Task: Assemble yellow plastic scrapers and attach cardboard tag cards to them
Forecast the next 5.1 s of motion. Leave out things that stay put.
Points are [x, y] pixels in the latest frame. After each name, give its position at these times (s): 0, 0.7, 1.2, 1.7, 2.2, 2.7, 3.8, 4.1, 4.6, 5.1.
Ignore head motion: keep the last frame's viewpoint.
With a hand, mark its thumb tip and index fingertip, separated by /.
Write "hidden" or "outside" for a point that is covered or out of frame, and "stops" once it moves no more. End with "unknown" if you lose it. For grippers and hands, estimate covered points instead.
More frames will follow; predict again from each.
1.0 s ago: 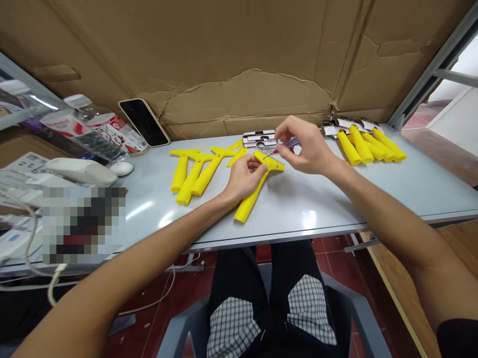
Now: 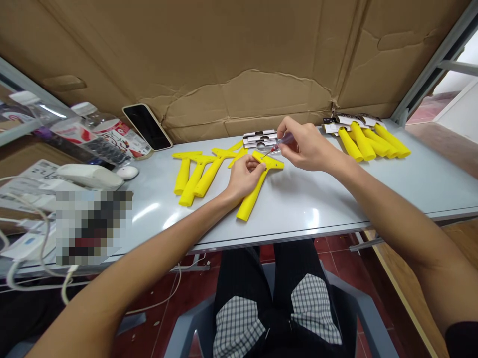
right hand: [277, 149]/[276, 140] [273, 146]/[281, 140] [274, 147]/[281, 142] [276, 144]/[283, 141] [274, 146]/[281, 141] [269, 147]/[282, 143] [275, 147]/[281, 144] [275, 149]/[279, 141] [271, 149]/[278, 142] [272, 146]/[282, 147]

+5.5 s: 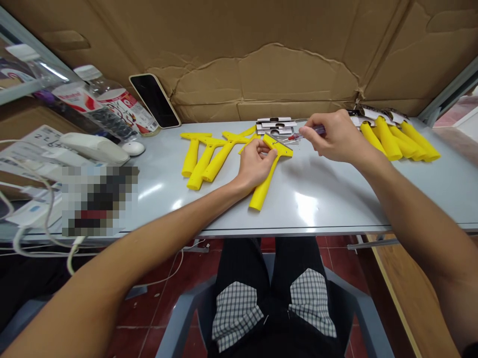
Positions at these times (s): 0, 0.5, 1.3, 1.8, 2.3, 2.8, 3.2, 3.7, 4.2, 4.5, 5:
yellow plastic scraper: [266, 177] [266, 175] [266, 175] [266, 175] [265, 177] [267, 170] [284, 163] [287, 164] stops
purple-handled screwdriver: [302, 133] [305, 128] [300, 134] [300, 134] [296, 146] [309, 131] [317, 142] hidden hidden hidden [334, 144]
left hand: [275, 151]/[272, 148] [276, 151]/[272, 148] [275, 151]/[270, 148] [276, 152]/[271, 149] [275, 150]/[271, 147] [275, 143]/[271, 143] [274, 142]/[269, 130] [277, 140]/[269, 127] [274, 140]/[270, 132] [269, 137]/[267, 129] [261, 112]/[251, 108]
right hand: [295, 134]/[303, 138] [295, 129]/[305, 133] [295, 136]/[311, 146] [298, 136]/[302, 144] [297, 155]/[289, 151] [305, 141]/[301, 137] [321, 152]/[316, 148] [297, 137]/[309, 145] [278, 168]/[285, 167] stops

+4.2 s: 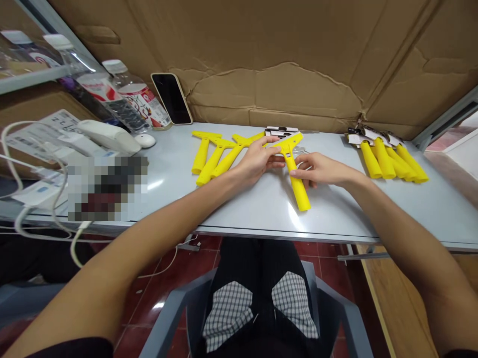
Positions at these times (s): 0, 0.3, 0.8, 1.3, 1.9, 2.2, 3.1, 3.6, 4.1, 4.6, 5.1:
yellow plastic scraper: [294, 175] [296, 174] [295, 174] [296, 171] [304, 157] [320, 136] [304, 142] [280, 185] [271, 181] stops
black and white cardboard tag card: hidden [280, 130] [280, 130] [283, 122] [267, 138] [280, 162] [289, 172] [285, 162] [283, 160] [279, 156] [278, 156]
left hand: [283, 149]/[280, 141] [278, 146]/[277, 139] [272, 122]/[263, 117] [273, 125]/[266, 116] [257, 147]/[255, 144] [267, 160]/[273, 157] [291, 175]/[287, 162] [291, 168]/[284, 159] [284, 163]/[272, 137] [283, 160]/[274, 143] [282, 158]/[272, 142]
right hand: [285, 176]/[290, 175] [283, 175]/[292, 175] [283, 175]/[290, 173] [284, 173]/[291, 174] [292, 159]/[295, 159] [309, 127]/[316, 137] [292, 142]/[296, 146] [287, 155]/[286, 152] [285, 160]/[283, 159] [300, 141]/[293, 141] [291, 165]/[292, 149]

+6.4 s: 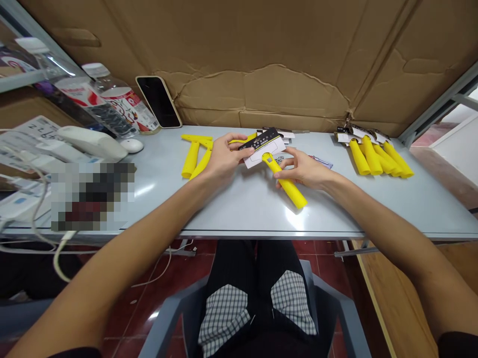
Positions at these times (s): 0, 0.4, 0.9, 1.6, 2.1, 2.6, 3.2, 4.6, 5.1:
yellow plastic scraper: [281, 176] [276, 196] [276, 200] [277, 197] [277, 197] [280, 204] [326, 204] [360, 163] [358, 155]
black and white cardboard tag card: [262, 146] [267, 164] [273, 169] [274, 169] [274, 169] [266, 173] [312, 192] [344, 136] [349, 136]
left hand: [257, 152]/[248, 140] [263, 167]/[263, 158] [269, 169]/[265, 172] [252, 179]/[254, 167] [252, 186]/[255, 170] [251, 185]/[253, 171] [249, 185]/[252, 172] [251, 182]/[253, 173] [240, 146]/[234, 138]
right hand: [272, 178]/[270, 152] [279, 163]/[281, 156] [285, 170]/[282, 166] [296, 165]/[292, 159] [290, 188]/[290, 171] [265, 184]/[274, 175] [329, 210]/[314, 198] [329, 141]/[328, 135] [308, 138]/[312, 149]

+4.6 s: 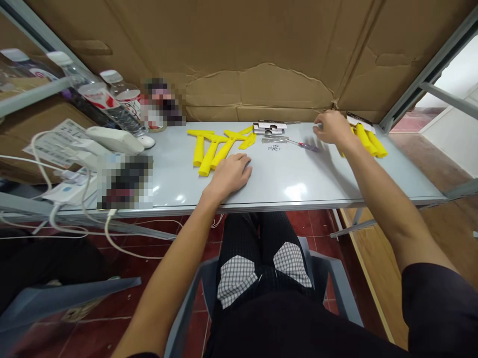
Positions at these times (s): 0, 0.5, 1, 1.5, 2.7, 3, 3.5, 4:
yellow plastic scraper: [224, 150] [222, 153] [224, 144] [268, 157] [275, 172] [277, 177] [277, 178] [277, 173]
metal scraper blade: hidden hidden hidden hidden hidden [272, 138] [273, 138] [269, 128]
left hand: [250, 167]/[251, 160] [238, 138]/[232, 131] [234, 135]/[230, 116] [277, 148]/[263, 138] [252, 136]/[248, 140] [253, 135]/[253, 133] [263, 142]/[263, 143] [267, 134]/[260, 134]
right hand: [315, 129]/[315, 124] [298, 127]/[302, 137] [298, 132]/[302, 140] [280, 123]/[282, 127] [276, 153]/[282, 156] [276, 157]/[279, 162] [276, 159]/[280, 164] [275, 154]/[280, 160]

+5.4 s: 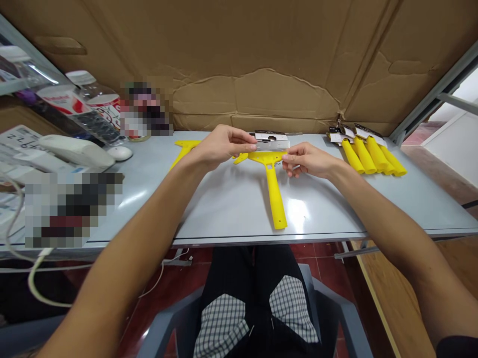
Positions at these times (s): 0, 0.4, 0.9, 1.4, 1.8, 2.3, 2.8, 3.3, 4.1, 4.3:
metal scraper blade: [272, 145] [272, 146] [272, 150] [269, 149] [273, 150] [267, 140] [260, 127] [255, 135] [264, 149] [266, 152]
left hand: [260, 150]/[256, 147] [260, 152]/[256, 147] [261, 154]/[255, 149] [259, 150]/[253, 147] [259, 151]/[259, 147] [257, 145]/[258, 139] [258, 135]/[253, 138] [263, 146]/[256, 116] unknown

